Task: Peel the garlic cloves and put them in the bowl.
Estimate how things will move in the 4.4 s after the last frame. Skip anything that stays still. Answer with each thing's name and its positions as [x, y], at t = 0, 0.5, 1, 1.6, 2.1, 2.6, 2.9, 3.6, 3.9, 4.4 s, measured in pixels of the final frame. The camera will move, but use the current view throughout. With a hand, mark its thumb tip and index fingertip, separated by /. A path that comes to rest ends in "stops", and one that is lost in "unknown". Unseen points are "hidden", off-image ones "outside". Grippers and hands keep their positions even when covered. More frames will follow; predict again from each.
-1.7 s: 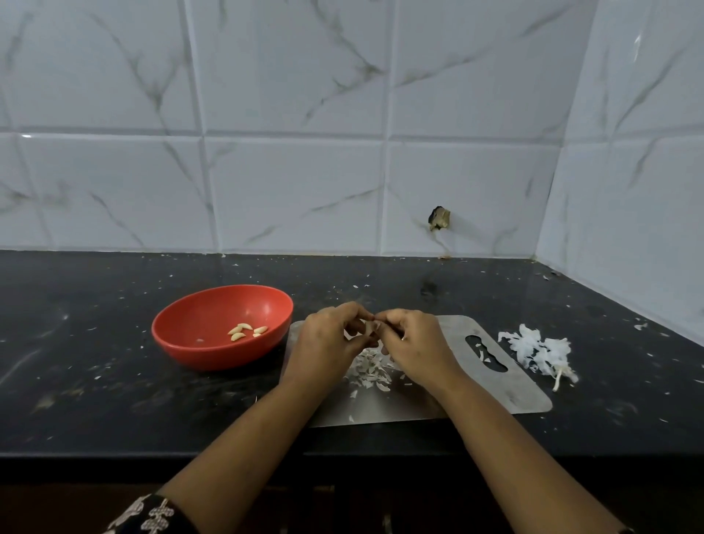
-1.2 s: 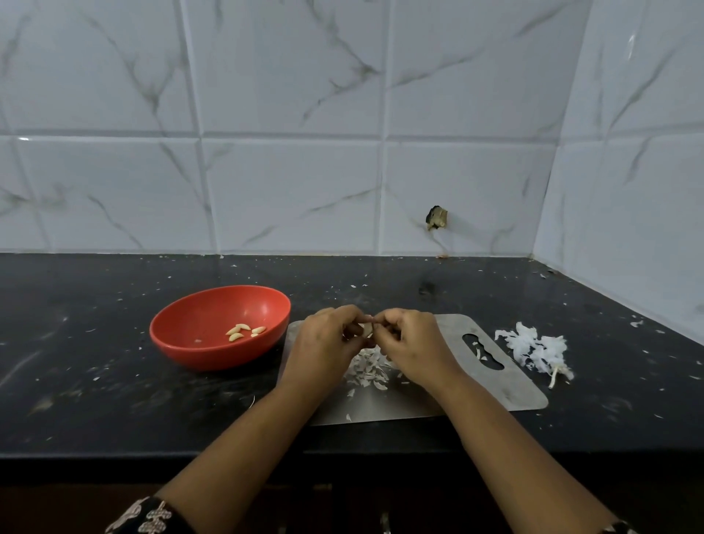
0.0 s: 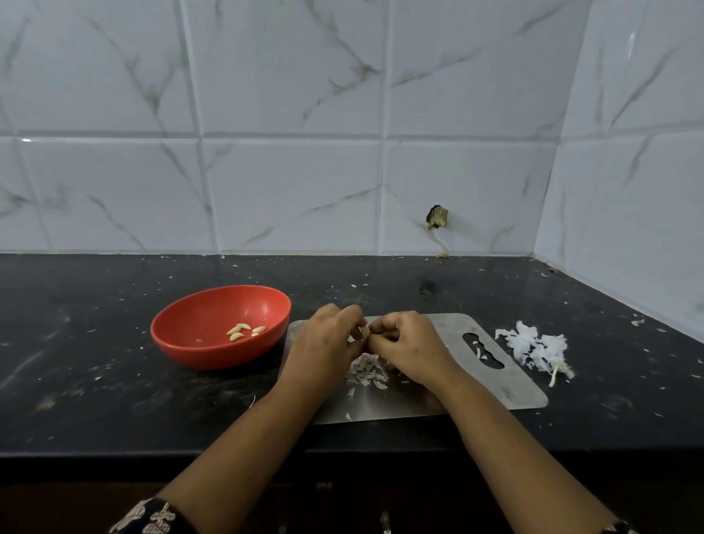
plump garlic clove: [363, 331] [366, 332] [364, 316] [367, 314] [372, 310] [369, 315] [366, 318] [369, 312] [366, 316] [371, 313]
left hand: [369, 334]/[362, 322] [370, 335]/[365, 331] [363, 317]/[369, 308] [361, 319]/[363, 313] [365, 310]/[367, 307] [368, 316]/[371, 317] [371, 318]/[369, 323] [364, 318]/[370, 312] [362, 322]/[366, 319] [373, 316]/[375, 311]
right hand: [366, 336]/[358, 334] [367, 330]/[359, 333] [365, 318]/[366, 314] [368, 319]/[363, 309] [366, 316]/[364, 308] [365, 317]/[365, 317] [363, 321]/[362, 322] [366, 319]/[366, 312] [364, 322]/[363, 316] [368, 316]/[368, 305]

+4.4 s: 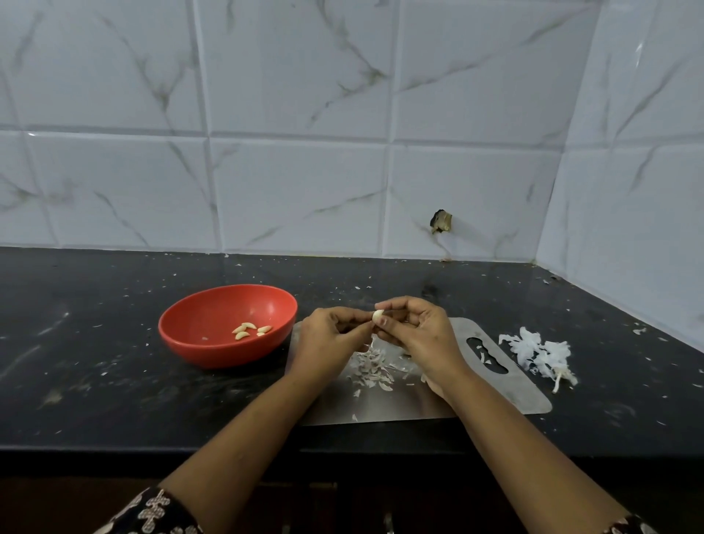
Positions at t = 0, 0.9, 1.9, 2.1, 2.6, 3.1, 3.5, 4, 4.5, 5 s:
plump garlic clove: [378, 315] [375, 321] [375, 322] [379, 321] [377, 315] [372, 321] [370, 324] [372, 320] [368, 326] [372, 316]
left hand: [381, 318]/[383, 314] [372, 328]/[375, 336] [369, 332]/[375, 340] [367, 327]/[372, 334] [363, 320]/[363, 319] [371, 324]/[372, 334] [370, 328]/[368, 337] [366, 320]/[368, 318] [366, 324]/[366, 329] [367, 318]/[372, 320]
right hand: [375, 318]/[375, 308] [372, 322]/[370, 312] [376, 318]/[370, 316] [380, 318]/[372, 316] [376, 318]/[369, 308] [369, 328]/[366, 316] [371, 328]/[362, 321] [372, 321]/[370, 307] [367, 330]/[362, 318] [374, 320]/[368, 305]

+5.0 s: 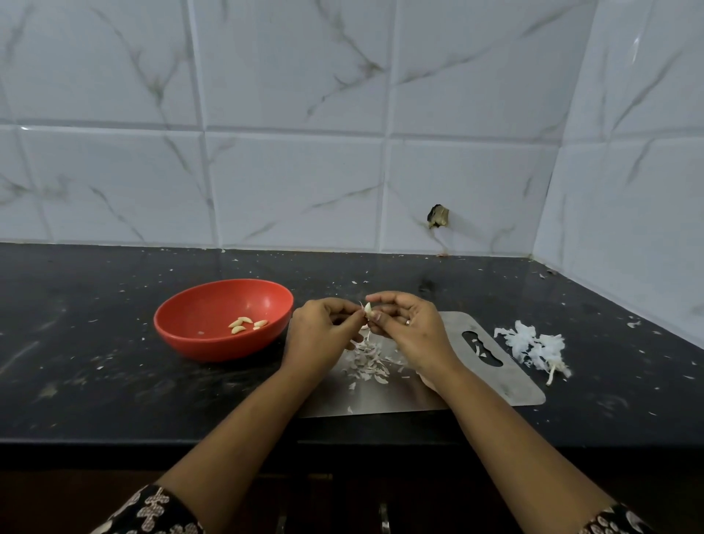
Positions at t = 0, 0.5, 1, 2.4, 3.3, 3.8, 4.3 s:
plump garlic clove: [367, 309] [364, 316] [371, 309] [357, 326] [358, 322] stops
left hand: [362, 312]/[367, 314] [363, 318]/[366, 324] [350, 315]/[354, 321] [360, 330]/[360, 296] [360, 331]/[349, 290] [357, 323]/[357, 313] [353, 323]/[357, 321]
right hand: [369, 314]/[364, 299] [364, 320]/[360, 309] [373, 310]/[363, 299] [357, 327]/[353, 314] [357, 325]/[350, 314] [358, 318]/[356, 305] [354, 320]/[343, 314]

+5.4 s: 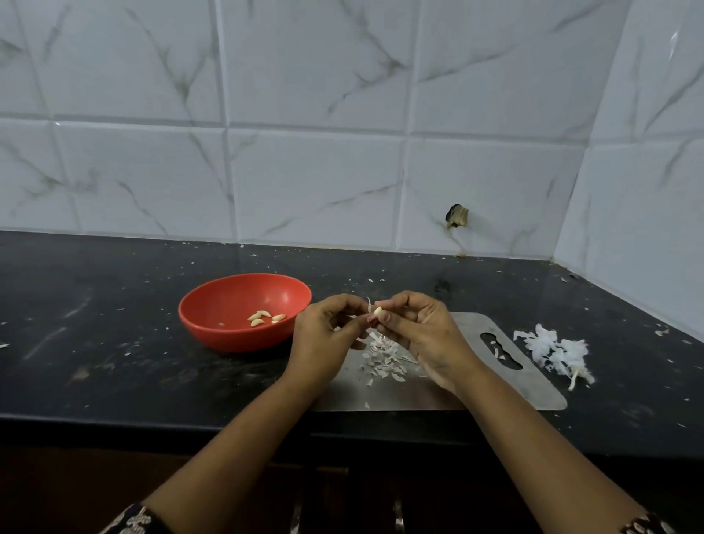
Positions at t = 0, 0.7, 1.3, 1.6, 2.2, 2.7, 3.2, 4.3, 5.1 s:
plump garlic clove: [378, 312] [377, 314] [377, 312] [380, 308] [380, 300] [285, 303] [282, 311] stops
left hand: [371, 317]/[373, 312] [373, 318]/[375, 319] [373, 314]/[374, 314] [372, 315]/[374, 316] [324, 335]/[334, 323] [309, 336]/[314, 335] [323, 338]/[318, 332] [378, 315]/[381, 310] [379, 310]/[385, 305]
right hand: [378, 317]/[377, 309] [376, 318]/[378, 310] [376, 315]/[374, 306] [381, 305]/[379, 301] [375, 304]/[376, 292] [291, 298]/[279, 299] [333, 280]/[322, 282] [386, 315]/[389, 310] [390, 307]/[382, 307]

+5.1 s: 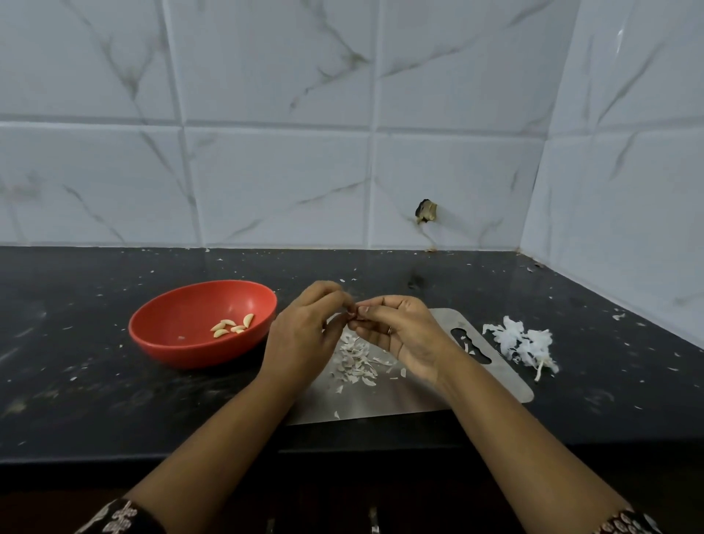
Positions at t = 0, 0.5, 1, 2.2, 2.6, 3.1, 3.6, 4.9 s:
left hand: [347, 313]/[352, 308] [344, 315]/[348, 311] [348, 311]/[354, 298] [342, 304]/[344, 326] [345, 309]/[347, 336] [341, 309]/[338, 332] [347, 308]/[344, 306] [345, 323]/[344, 324]
right hand: [357, 310]/[349, 310] [356, 318]/[374, 306] [357, 306]/[381, 294] [357, 306]/[358, 303] [348, 321]/[350, 333] [348, 319]/[348, 328] [353, 309]/[342, 316] [350, 321]/[345, 322]

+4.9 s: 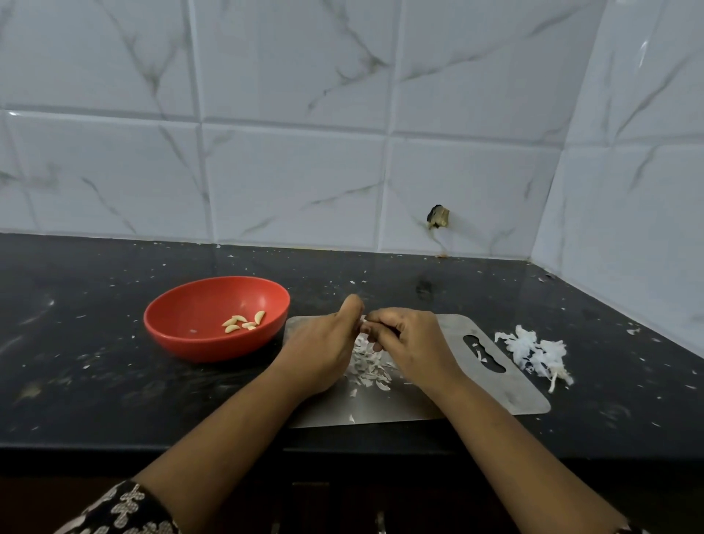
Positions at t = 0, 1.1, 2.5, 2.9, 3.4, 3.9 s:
left hand: [359, 325]/[357, 325] [358, 310]/[359, 312] [358, 314]/[368, 311] [357, 311]/[367, 312] [356, 313]/[363, 310] [361, 309]/[360, 315]
right hand: [364, 322]/[358, 323] [370, 314]/[358, 320] [362, 319]/[359, 323] [363, 316]/[357, 321] [374, 308]/[362, 320] [367, 314]/[363, 329]

